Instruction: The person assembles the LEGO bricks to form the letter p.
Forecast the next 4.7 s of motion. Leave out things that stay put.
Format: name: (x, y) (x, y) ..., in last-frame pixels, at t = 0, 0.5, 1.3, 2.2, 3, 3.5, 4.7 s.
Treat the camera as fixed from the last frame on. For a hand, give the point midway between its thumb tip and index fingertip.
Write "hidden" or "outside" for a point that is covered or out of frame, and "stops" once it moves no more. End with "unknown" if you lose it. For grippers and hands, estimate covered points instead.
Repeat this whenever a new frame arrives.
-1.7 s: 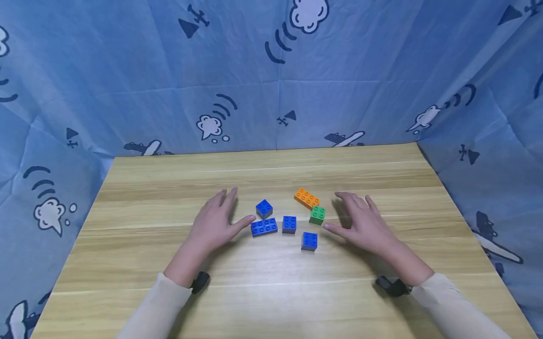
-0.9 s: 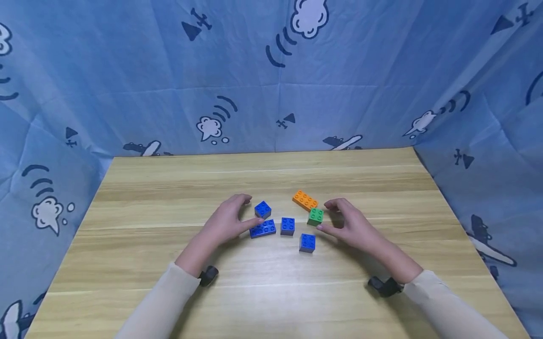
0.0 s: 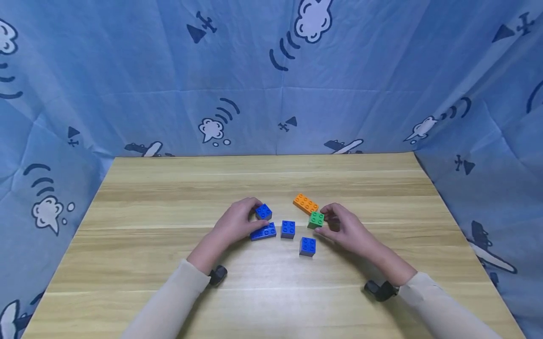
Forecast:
small blue square brick: (264, 213) (264, 212) (263, 211) (269, 227) (272, 250) stops
green square brick: (316, 219) (317, 219) (317, 220) (317, 220) (317, 220) (317, 220) (286, 238)
left hand: (275, 214) (275, 213) (273, 211) (280, 230) (283, 251) stops
right hand: (327, 222) (327, 222) (326, 222) (327, 222) (327, 223) (327, 221) (296, 240)

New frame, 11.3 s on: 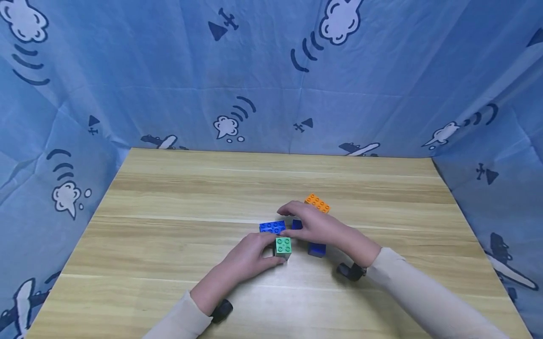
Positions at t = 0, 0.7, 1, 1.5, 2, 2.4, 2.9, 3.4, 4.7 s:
long blue brick: (272, 228) (272, 228) (272, 228) (273, 228) (274, 224) (281, 222) (288, 227) (294, 230) (291, 243)
right hand: (289, 223) (285, 227) (285, 229) (284, 229) (286, 225) (293, 223) (300, 228) (306, 232) (303, 245)

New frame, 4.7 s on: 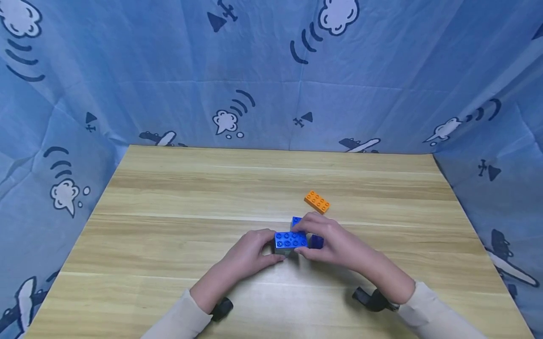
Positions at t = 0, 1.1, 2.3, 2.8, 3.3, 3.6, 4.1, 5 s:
right hand: (302, 242) (302, 242) (303, 242) (303, 242) (304, 241) (305, 241) (317, 239) (327, 244)

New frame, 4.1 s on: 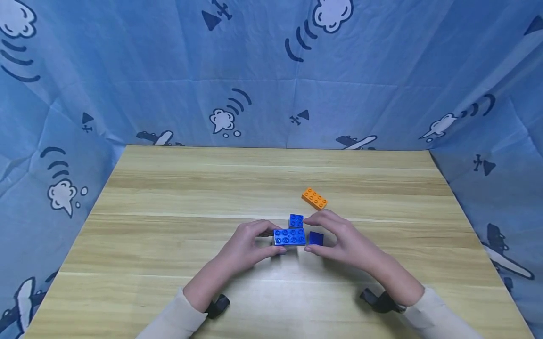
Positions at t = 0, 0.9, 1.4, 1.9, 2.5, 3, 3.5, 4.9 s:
small blue square brick: (316, 239) (316, 239) (316, 239) (315, 240) (316, 241) (319, 239) (320, 233) (307, 224)
right hand: (314, 236) (325, 241) (321, 242) (321, 243) (323, 243) (325, 241) (327, 235) (313, 227)

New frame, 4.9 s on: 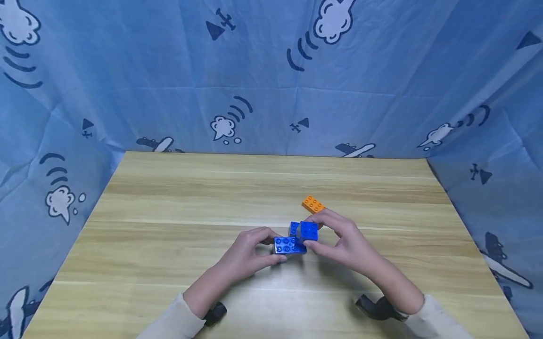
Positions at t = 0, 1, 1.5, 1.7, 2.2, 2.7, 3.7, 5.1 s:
small blue square brick: (309, 232) (295, 237) (290, 238) (287, 238) stops
right hand: (314, 234) (300, 241) (295, 242) (293, 243) stops

